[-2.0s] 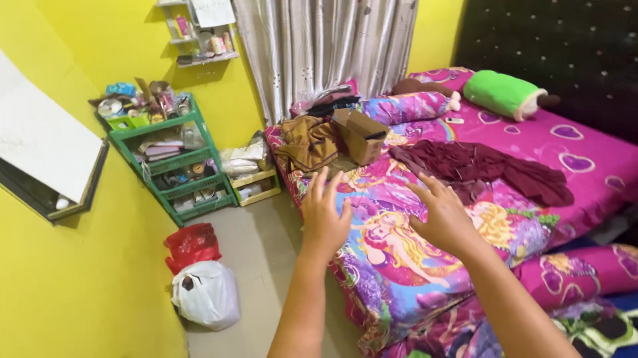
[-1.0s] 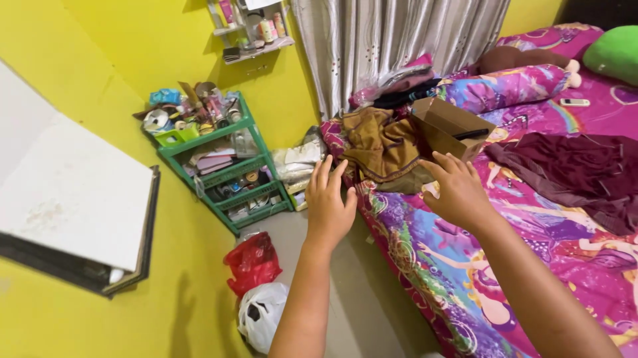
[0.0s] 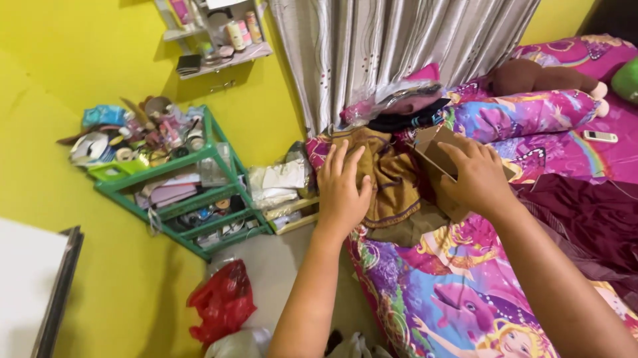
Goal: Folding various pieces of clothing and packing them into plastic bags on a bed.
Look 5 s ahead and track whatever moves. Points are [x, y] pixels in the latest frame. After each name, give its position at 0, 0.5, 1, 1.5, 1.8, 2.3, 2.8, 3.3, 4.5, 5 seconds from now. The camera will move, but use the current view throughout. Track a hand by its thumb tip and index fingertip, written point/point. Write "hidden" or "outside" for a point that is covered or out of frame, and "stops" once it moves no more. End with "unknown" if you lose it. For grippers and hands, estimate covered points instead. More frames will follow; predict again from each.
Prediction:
open cardboard box: [447, 159] [447, 159] [447, 159] [437, 157] [439, 162] [440, 165] [443, 165] [463, 131] [281, 153] [269, 207]
left hand: [367, 178]/[361, 147] [359, 115]/[363, 92] [405, 113]/[413, 94] [424, 136]/[433, 130] [422, 149]/[434, 149] [410, 171]/[429, 164] [415, 171]/[434, 160] [433, 145]/[451, 129] [279, 192]/[277, 165] [267, 235]/[265, 215]
right hand: [444, 179]/[442, 142] [422, 146]/[427, 116] [439, 161]/[448, 139] [443, 166]/[454, 150] [437, 172]/[449, 162] [429, 176]/[442, 163] [432, 181]/[443, 163] [451, 156]/[464, 133] [302, 185]/[290, 160] [285, 228]/[274, 209]

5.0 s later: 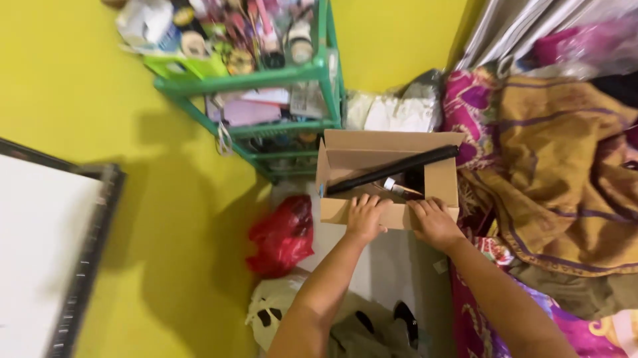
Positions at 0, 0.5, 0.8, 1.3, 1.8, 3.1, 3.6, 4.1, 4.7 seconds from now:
open cardboard box: [390, 179] [379, 200] [386, 197] [384, 192] [388, 193] [452, 226] [452, 226] [452, 226] hidden
left hand: [387, 231]/[390, 201] [379, 232]/[381, 215] [384, 221]/[387, 210] [384, 210]/[385, 205] [383, 201]/[378, 188] [299, 150]/[250, 111] [560, 130]/[552, 40] outside outside
right hand: [417, 232]/[409, 199] [399, 232]/[392, 212] [402, 228]/[397, 210] [402, 214]/[397, 204] [405, 215]/[398, 200] [402, 145]/[402, 83] outside outside outside

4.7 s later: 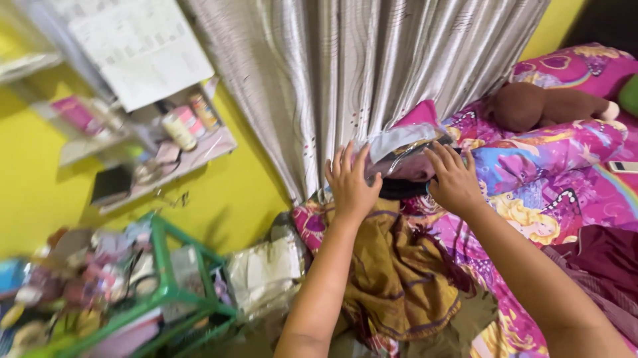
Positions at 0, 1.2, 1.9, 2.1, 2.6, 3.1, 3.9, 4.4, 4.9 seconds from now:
clear plastic bag with white garment: [401, 147] [401, 147] [396, 140] [396, 142] [403, 141] [399, 154] [388, 214] [353, 215] [318, 218]
left hand: [378, 175]/[368, 146] [374, 149]/[368, 129] [379, 154]/[375, 135] [385, 167]/[383, 142] [389, 144]/[390, 140] [398, 150]/[405, 152] [385, 194]/[382, 203] [288, 222]/[294, 196] [264, 209]/[257, 209]
right hand: [433, 182]/[427, 148] [407, 160]/[404, 136] [401, 152]/[394, 141] [402, 152]/[397, 144] [413, 148]/[407, 137] [431, 138]/[436, 134] [419, 168]/[417, 173] [374, 152]/[373, 163] [332, 158]/[332, 170]

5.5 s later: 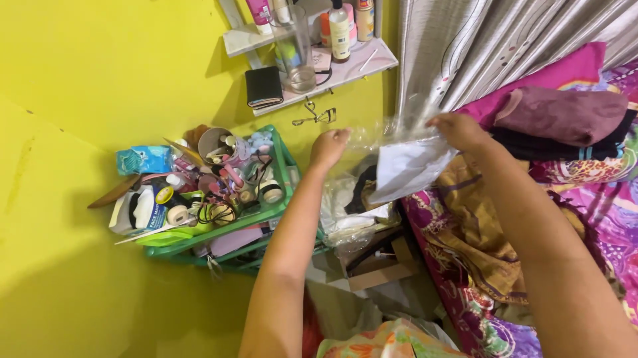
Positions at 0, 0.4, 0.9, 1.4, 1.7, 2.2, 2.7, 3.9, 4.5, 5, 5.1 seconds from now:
clear plastic bag with white garment: [401, 167] [375, 164] [354, 178] [355, 187] [354, 186] [352, 186] [349, 186] [355, 187] stops
left hand: [347, 128]/[346, 137] [335, 166]/[319, 156] [315, 155]/[311, 157] [319, 166]/[316, 169] [317, 172]/[307, 174] [343, 184]/[333, 173] [342, 186]/[333, 177] [350, 153]/[331, 137] [442, 110]/[425, 69] [565, 102]/[568, 51] [585, 96]/[593, 44]
right hand: [431, 125]/[427, 123] [408, 146]/[405, 148] [376, 157]/[384, 163] [367, 162]/[377, 170] [359, 152]/[370, 146] [353, 178]/[355, 165] [352, 178]/[351, 168] [384, 161]/[391, 136] [506, 141]/[541, 97] [628, 158]/outside [635, 163]/outside

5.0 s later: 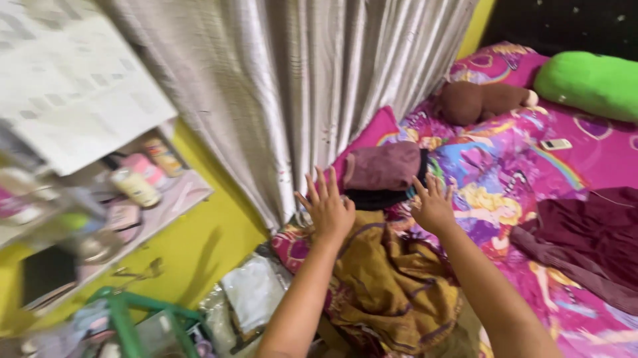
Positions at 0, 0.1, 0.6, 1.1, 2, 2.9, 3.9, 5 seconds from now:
folded mauve garment: [383, 166] [383, 166] [383, 166] [383, 166] [397, 154] [401, 159] [336, 187] [242, 262]
left hand: [347, 200]/[330, 167] [359, 188]/[343, 156] [391, 160]/[377, 133] [392, 164]/[386, 140] [407, 174]/[393, 144] [386, 165]/[391, 155] [312, 196]/[309, 181] [205, 272]/[199, 259]
right hand: [413, 208]/[415, 175] [422, 206]/[421, 172] [429, 172]/[415, 146] [410, 170]/[401, 151] [418, 156]/[406, 151] [438, 162]/[419, 152] [352, 181]/[335, 167] [247, 248]/[227, 244]

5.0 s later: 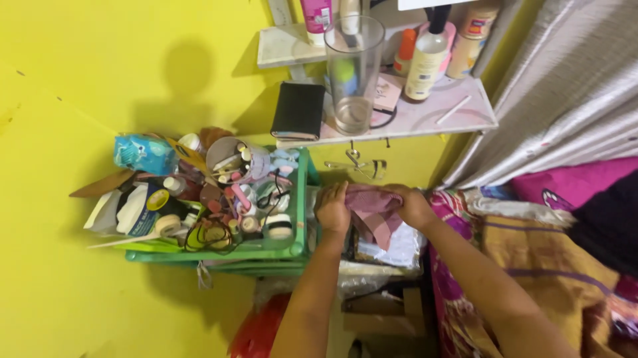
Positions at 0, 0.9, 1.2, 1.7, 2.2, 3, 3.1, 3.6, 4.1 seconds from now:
folded mauve garment: [374, 211] [364, 217] [364, 220] [360, 219] [362, 223] [357, 229] stops
left hand: [341, 198]/[345, 182] [358, 242]/[363, 220] [362, 243]/[361, 224] [364, 219]/[359, 205] [369, 222]/[364, 207] [436, 224]/[426, 191] [462, 228]/[457, 191] outside outside
right hand: [396, 209]/[380, 188] [393, 241]/[380, 226] [396, 243]/[381, 231] [372, 221]/[374, 208] [375, 227]/[377, 213] [453, 237]/[463, 197] [475, 252]/[492, 206] outside outside

